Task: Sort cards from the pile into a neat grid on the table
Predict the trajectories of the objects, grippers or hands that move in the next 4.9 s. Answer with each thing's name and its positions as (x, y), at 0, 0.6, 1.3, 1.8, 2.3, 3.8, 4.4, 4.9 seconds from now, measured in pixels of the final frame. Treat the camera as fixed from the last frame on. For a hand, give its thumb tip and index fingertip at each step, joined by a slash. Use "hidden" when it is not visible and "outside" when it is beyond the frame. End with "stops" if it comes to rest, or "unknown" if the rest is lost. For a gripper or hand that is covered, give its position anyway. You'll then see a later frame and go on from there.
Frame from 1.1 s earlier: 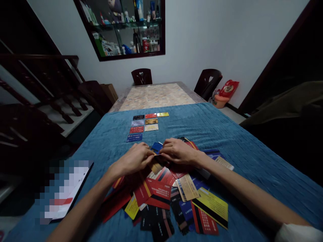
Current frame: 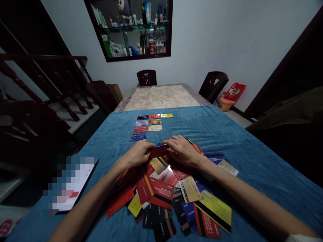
red card with white text: (158, 151) (157, 149) (157, 147) (152, 140) (144, 130) stops
left hand: (149, 152)/(154, 154) (147, 150)/(153, 151) (150, 148)/(154, 144) (145, 145)/(150, 136) (139, 134)/(141, 129) (136, 133)/(137, 132) stops
right hand: (167, 149)/(162, 146) (166, 150)/(161, 144) (165, 150)/(163, 142) (159, 145)/(158, 135) (150, 136)/(148, 126) (146, 132)/(146, 130) stops

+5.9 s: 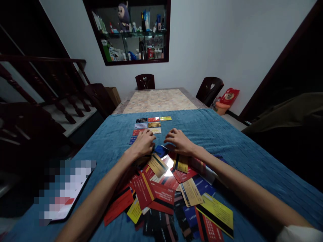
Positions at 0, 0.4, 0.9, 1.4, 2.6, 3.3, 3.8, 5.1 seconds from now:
gold card with black stripe: (181, 163) (181, 163) (181, 163) (178, 159) (173, 148) (173, 145) (174, 142) (170, 145)
left hand: (154, 144)/(156, 142) (169, 155)/(169, 154) (191, 174)/(180, 162) (178, 165)/(175, 164) (165, 149)/(167, 154) (164, 146)/(169, 146) (165, 146)/(170, 146) (162, 147)/(169, 143)
right hand: (166, 146)/(163, 144) (176, 152)/(172, 150) (184, 156)/(176, 156) (186, 160)/(175, 154) (181, 149)/(178, 151) (179, 149)/(179, 150) (181, 141)/(179, 142) (178, 144)/(174, 142)

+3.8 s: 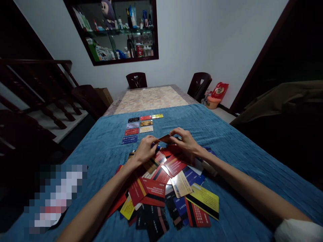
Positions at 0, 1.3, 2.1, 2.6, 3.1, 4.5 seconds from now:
gold card with black stripe: (165, 139) (161, 142) (159, 142) (158, 139) (158, 138) (147, 122)
left hand: (156, 144)/(161, 143) (153, 144)/(160, 140) (152, 142)/(155, 137) (154, 145)/(155, 135) (154, 144)/(155, 135) (142, 127)/(143, 124)
right hand: (171, 137)/(169, 138) (169, 141)/(165, 139) (166, 141)/(161, 137) (165, 143)/(160, 134) (167, 143)/(162, 133) (153, 125)/(151, 121)

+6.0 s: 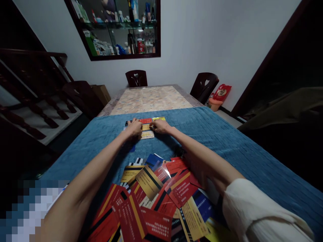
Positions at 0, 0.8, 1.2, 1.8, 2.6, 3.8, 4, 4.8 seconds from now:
red card with gold stripe: (197, 171) (197, 171) (197, 171) (190, 169) (187, 166) (188, 158) (187, 159) (185, 157)
left hand: (139, 131)/(141, 130) (159, 140)/(160, 138) (184, 163)/(187, 159) (185, 179)/(191, 180) (189, 181)/(182, 175) (178, 163)/(184, 166) (178, 163)/(185, 164) (172, 162)/(183, 156)
right hand: (154, 129)/(150, 126) (174, 137)/(171, 138) (193, 152)/(189, 153) (195, 167)/(185, 164) (197, 176)/(187, 168) (202, 162)/(192, 155) (202, 162)/(192, 157) (195, 164)/(190, 153)

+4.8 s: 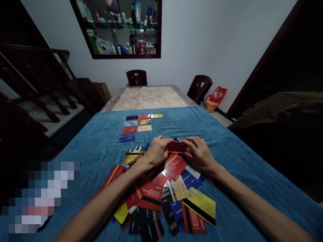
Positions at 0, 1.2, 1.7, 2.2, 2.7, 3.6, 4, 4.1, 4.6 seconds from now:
red card with gold stripe: (177, 147) (163, 138) (142, 131) (129, 128) (127, 129) (127, 130) (127, 131) (127, 130) (130, 129)
left hand: (166, 148)/(175, 144) (153, 143)/(161, 131) (135, 137)/(141, 129) (124, 132)/(128, 127) (123, 132)/(125, 130) (123, 134)/(125, 133) (123, 133)/(126, 134) (123, 133)/(126, 134) (129, 132)/(130, 133)
right hand: (184, 150)/(180, 141) (170, 144)/(166, 132) (149, 138)/(147, 128) (137, 132)/(136, 125) (135, 132)/(135, 129) (134, 132)/(135, 131) (134, 132)/(135, 131) (135, 132)/(135, 131) (147, 130)/(145, 129)

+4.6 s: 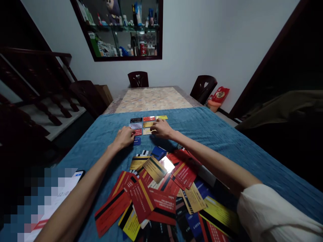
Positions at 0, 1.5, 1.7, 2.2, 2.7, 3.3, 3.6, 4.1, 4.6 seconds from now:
black card: hidden (187, 144) (187, 144) (187, 144) (186, 144) (181, 145) (180, 145) (177, 142) (179, 139)
left hand: (134, 135)/(135, 136) (185, 151)/(184, 154) (185, 151)/(184, 155) (181, 150)/(182, 150) (185, 157)/(185, 154) (177, 148)/(177, 148) (179, 146)/(178, 145) (172, 138)/(174, 139) (176, 128)/(178, 130)
right hand: (153, 133)/(151, 132) (193, 152)/(190, 147) (193, 153)/(189, 147) (186, 153)/(184, 148) (189, 166)/(184, 154) (185, 147)/(181, 144) (185, 148)/(180, 144) (184, 146)/(180, 141) (189, 140)/(182, 132)

